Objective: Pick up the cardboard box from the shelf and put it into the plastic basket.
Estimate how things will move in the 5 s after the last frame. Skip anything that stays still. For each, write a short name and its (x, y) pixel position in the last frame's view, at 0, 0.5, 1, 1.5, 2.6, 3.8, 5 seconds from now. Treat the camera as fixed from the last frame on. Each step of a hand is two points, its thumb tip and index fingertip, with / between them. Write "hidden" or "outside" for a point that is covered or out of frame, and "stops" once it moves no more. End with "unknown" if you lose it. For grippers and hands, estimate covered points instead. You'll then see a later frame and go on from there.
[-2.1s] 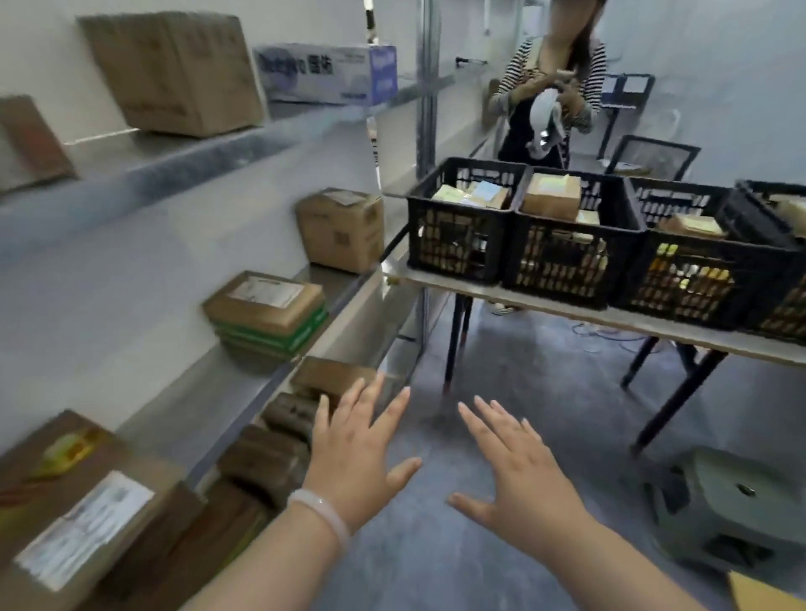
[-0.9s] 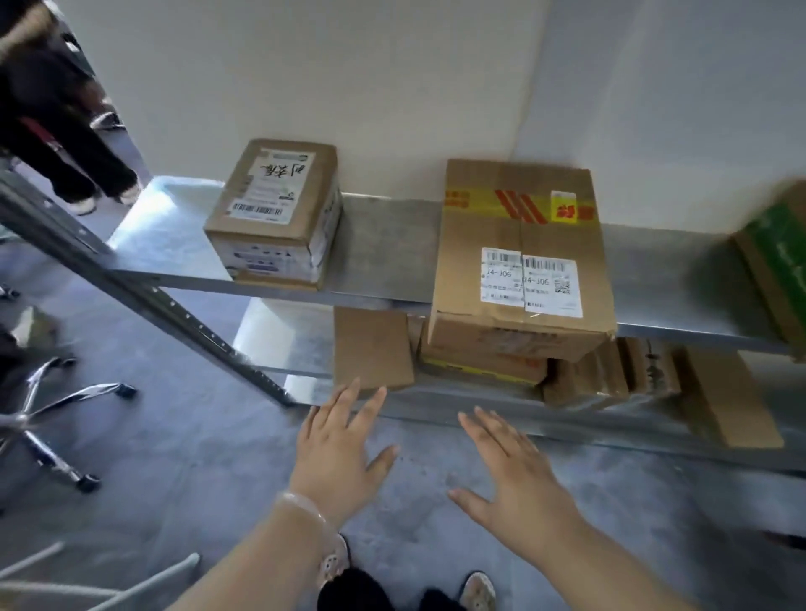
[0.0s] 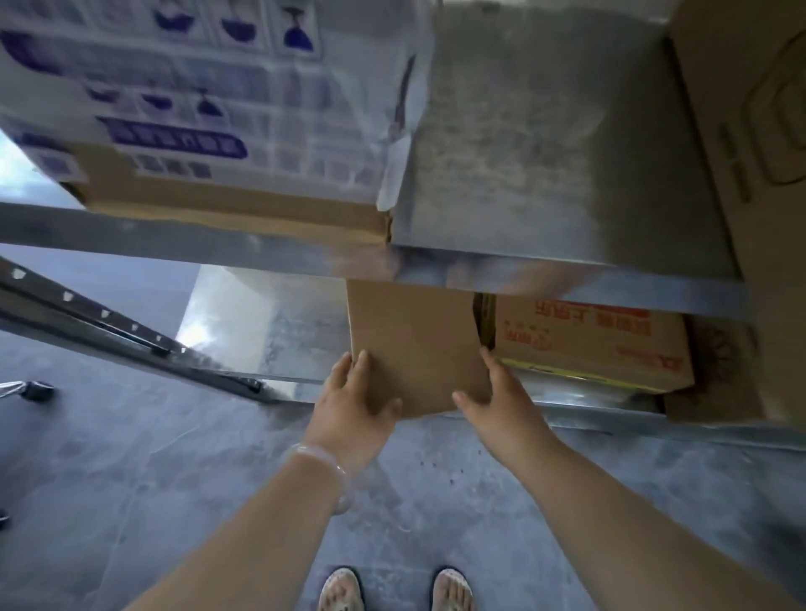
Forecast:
plain cardboard box with white shipping label: (416, 345) (420, 364) (386, 361) (326, 354) (336, 333) (360, 329) (360, 329)
flat JD cardboard box with red print and yellow tape: (589, 343) (589, 343) (589, 343) (589, 343) (589, 343) (581, 331) (600, 475)
left hand: (398, 397)/(364, 344) (413, 388)/(364, 349) (383, 380)/(347, 335) (351, 396)/(277, 337) (391, 372)/(368, 310) (509, 349)/(515, 326) (530, 478)/(521, 449)
right hand: (453, 387)/(480, 343) (454, 407)/(480, 357) (419, 418)/(445, 359) (364, 428)/(361, 377) (520, 398)/(537, 359) (674, 376)/(704, 357) (735, 542)/(739, 490)

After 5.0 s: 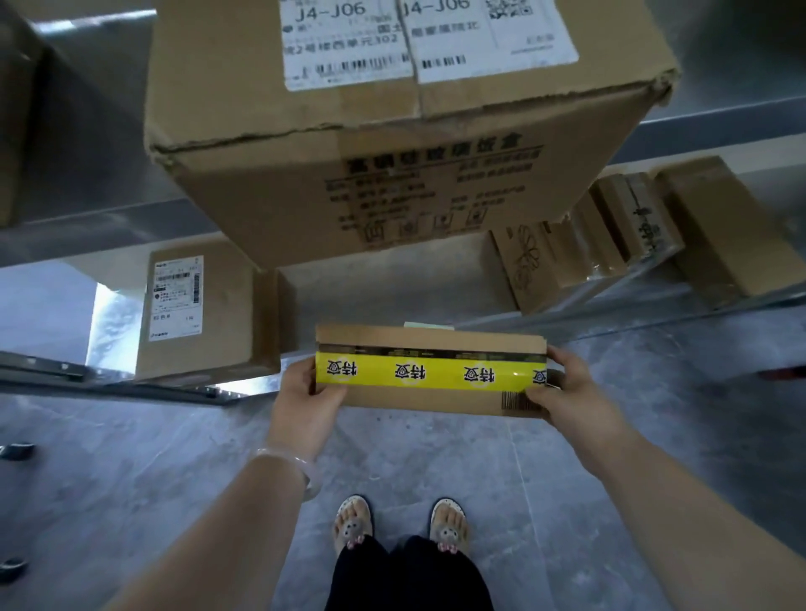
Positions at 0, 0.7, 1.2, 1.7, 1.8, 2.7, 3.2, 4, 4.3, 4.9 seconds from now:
flat JD cardboard box with red print and yellow tape: (431, 370) (479, 388) outside hidden hidden hidden hidden hidden hidden hidden
left hand: (346, 384)/(344, 365) (379, 367)/(354, 340) (798, 519)/(784, 353) unknown
right hand: (527, 389)/(535, 349) (606, 422)/(616, 385) unknown

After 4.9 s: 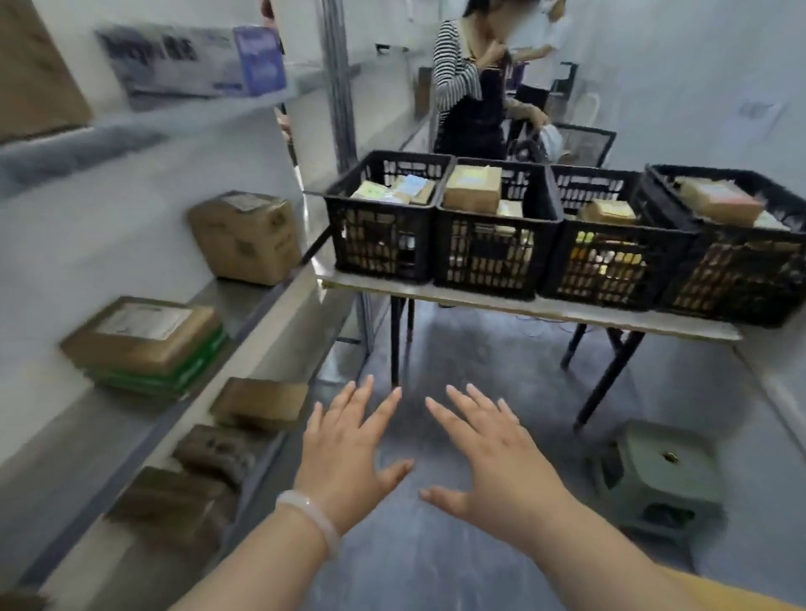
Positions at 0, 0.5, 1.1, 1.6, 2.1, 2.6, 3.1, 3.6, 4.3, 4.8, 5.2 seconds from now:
Pop Mart cardboard box with flower drawing: (174, 508) (174, 508) (174, 508) (178, 501) (158, 531) (167, 541) (148, 546) (126, 574) (136, 566) stops
left hand: (416, 458)/(399, 382) (253, 471)/(215, 428) (218, 497)/(174, 495) (196, 512)/(162, 516) (186, 522)/(132, 563) (164, 587)/(155, 588) (160, 547)/(154, 576) (138, 587)/(109, 598) (226, 454)/(201, 458) (223, 457)/(198, 472) (228, 459)/(191, 477)
right hand: (418, 481)/(427, 386) (254, 480)/(240, 417) (235, 494)/(204, 468) (210, 492)/(209, 473) (213, 533)/(179, 526) (201, 520)/(190, 514) (181, 540)/(168, 545) (167, 562)/(145, 557) (235, 445)/(223, 430) (243, 458)/(222, 447) (253, 461)/(226, 450)

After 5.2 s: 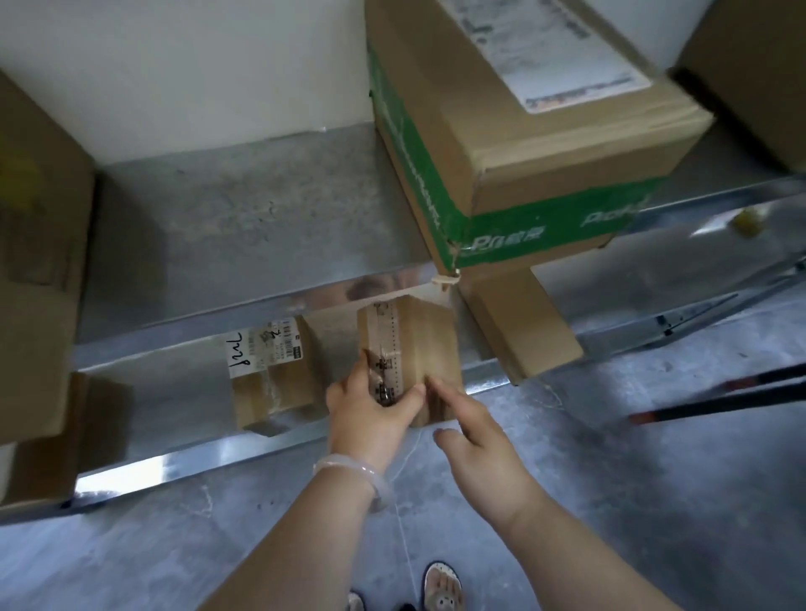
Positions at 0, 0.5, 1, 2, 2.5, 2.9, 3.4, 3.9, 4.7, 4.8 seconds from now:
small cardboard box with printed tape and green note: (408, 355) (577, 470) hidden hidden hidden hidden hidden hidden hidden hidden
left hand: (421, 383)/(374, 348) (504, 491)/(496, 403) unknown
right hand: (442, 427)/(428, 372) outside/(697, 548) unknown

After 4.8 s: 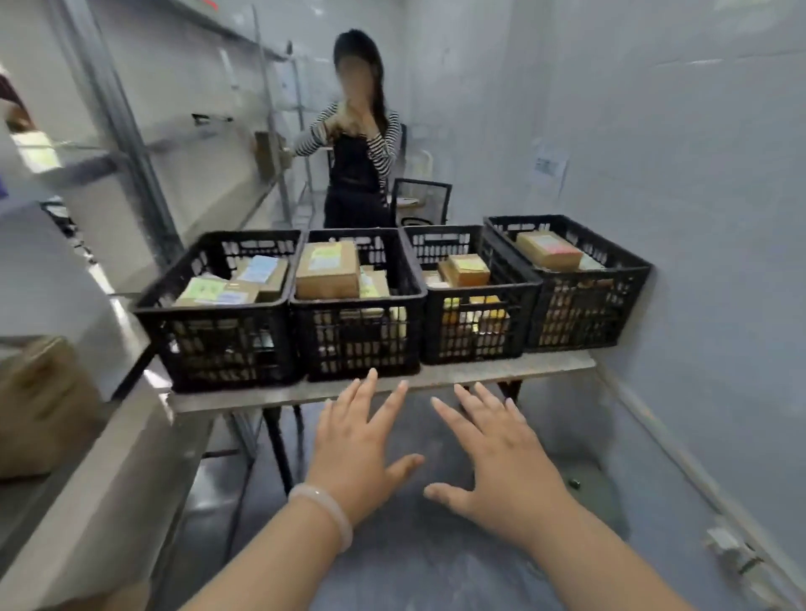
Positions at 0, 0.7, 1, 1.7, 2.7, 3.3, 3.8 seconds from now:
left hand: (424, 445)/(402, 371) (132, 552)/(67, 537) (112, 582)/(41, 608) outside (111, 609)/outside outside outside
right hand: (422, 481)/(433, 388) (152, 561)/(109, 508) (175, 544)/(143, 532) (134, 592)/(120, 573) (131, 569)/(125, 570) outside/(96, 603) outside/(80, 604)

